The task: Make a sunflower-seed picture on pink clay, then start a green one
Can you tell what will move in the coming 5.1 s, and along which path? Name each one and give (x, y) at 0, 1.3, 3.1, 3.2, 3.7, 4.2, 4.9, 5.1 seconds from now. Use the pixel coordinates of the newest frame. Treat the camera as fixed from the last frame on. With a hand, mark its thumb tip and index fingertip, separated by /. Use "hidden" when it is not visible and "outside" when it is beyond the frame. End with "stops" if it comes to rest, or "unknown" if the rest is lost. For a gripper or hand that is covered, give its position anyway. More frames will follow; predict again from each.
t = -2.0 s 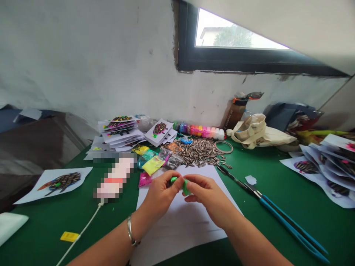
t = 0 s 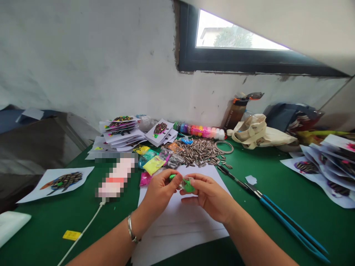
green clay lump: (172, 177) (174, 178) (210, 179) (209, 179) hidden hidden (167, 175) (170, 180)
small plastic bag of green clay: (187, 185) (188, 190) (148, 152) (148, 151) (165, 172) stops
left hand: (184, 175)/(183, 180) (185, 176)/(184, 182) (160, 151)/(144, 137) (160, 151)/(144, 137) (177, 167)/(196, 167) (177, 171)/(189, 160) (174, 178)/(173, 171) (173, 184)/(174, 176)
right hand: (190, 182)/(185, 180) (186, 184)/(186, 189) (208, 161)/(202, 172) (208, 161)/(201, 170) (174, 203)/(175, 173) (154, 218)/(161, 173) (233, 173)/(229, 172) (232, 171)/(227, 164)

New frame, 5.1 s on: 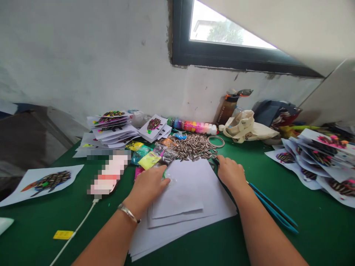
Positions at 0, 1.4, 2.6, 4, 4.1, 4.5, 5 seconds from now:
black pen: (215, 163) (215, 173) (196, 188) (210, 181) (210, 181) (215, 179) (200, 190)
small white paper sheet: (178, 192) (185, 195) stops
left hand: (168, 178)/(168, 171) (177, 195)/(176, 188) (170, 193)/(175, 187) stops
right hand: (222, 164)/(218, 158) (205, 165)/(198, 166) (184, 191)/(182, 193) (201, 180)/(201, 185) (202, 181)/(202, 186) (206, 181)/(207, 186) (191, 195)/(189, 199)

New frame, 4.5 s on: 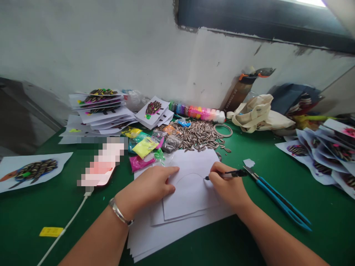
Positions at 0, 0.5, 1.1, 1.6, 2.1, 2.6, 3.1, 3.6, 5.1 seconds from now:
black pen: (227, 175) (211, 188) (216, 182) (224, 170) (225, 167) (204, 191) (202, 193) (204, 189) (209, 189)
right hand: (214, 174)/(214, 180) (196, 190)/(195, 194) (205, 185)/(205, 191) (214, 175)/(216, 179) (213, 169)/(215, 175) (188, 191)/(184, 190) (187, 194)/(183, 194) (190, 187)/(186, 189) (196, 190)/(193, 194)

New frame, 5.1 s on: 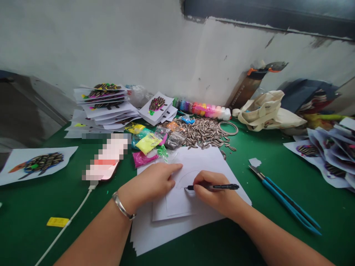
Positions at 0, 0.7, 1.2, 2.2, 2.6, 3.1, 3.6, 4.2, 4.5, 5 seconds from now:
black pen: (212, 187) (228, 202) (228, 201) (236, 192) (237, 189) (237, 191) (238, 192) (231, 203) stops
left hand: (173, 180)/(184, 170) (178, 187)/(181, 176) stops
right hand: (199, 187)/(196, 192) (208, 195)/(205, 196) (210, 196)/(207, 201) (216, 187)/(214, 192) (220, 187)/(217, 192) (218, 187)/(215, 192) (220, 189)/(218, 196) (210, 193)/(207, 198) stops

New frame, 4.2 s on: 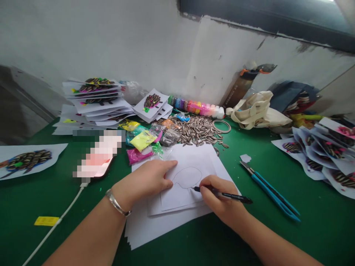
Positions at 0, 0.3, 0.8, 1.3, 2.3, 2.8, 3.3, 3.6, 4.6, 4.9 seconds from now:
green clay lump: hidden hidden hidden hidden hidden (167, 163) hidden hidden (203, 150) (203, 145)
black pen: (222, 195) (220, 195) (220, 195) (221, 197) (227, 175) (222, 185) stops
left hand: (172, 182)/(177, 169) (172, 182)/(177, 168) (172, 183)/(176, 171) (172, 182)/(176, 172) (171, 162)/(174, 156) (175, 149)/(177, 145) (173, 143)/(205, 140) (166, 143)/(192, 137) (179, 146)/(180, 148) (180, 166)/(183, 160)
right hand: (203, 188)/(200, 192) (203, 188)/(199, 192) (203, 189)/(200, 194) (203, 193)/(201, 198) (229, 169)/(216, 155) (211, 150)/(209, 134) (156, 164)/(163, 129) (144, 184)/(151, 141) (200, 156)/(195, 145) (203, 151)/(197, 142)

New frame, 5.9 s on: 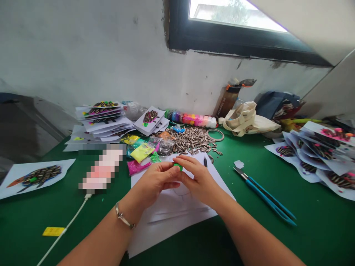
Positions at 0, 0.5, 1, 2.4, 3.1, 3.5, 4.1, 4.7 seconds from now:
green clay lump: (178, 167) (180, 170) (181, 170) (182, 167) (182, 168) (184, 169) (180, 176) (181, 175)
left hand: (182, 167)/(185, 167) (182, 167)/(184, 174) (184, 166)/(185, 175) (182, 168)/(183, 171) (182, 165)/(181, 170) (182, 164)/(182, 172) (183, 165)/(182, 173) (183, 169)/(181, 175)
right hand: (179, 172)/(172, 160) (177, 176)/(171, 165) (177, 176)/(170, 169) (184, 166)/(182, 158) (180, 172)/(179, 168) (178, 173)/(184, 179) (180, 169)/(183, 177) (182, 164)/(184, 177)

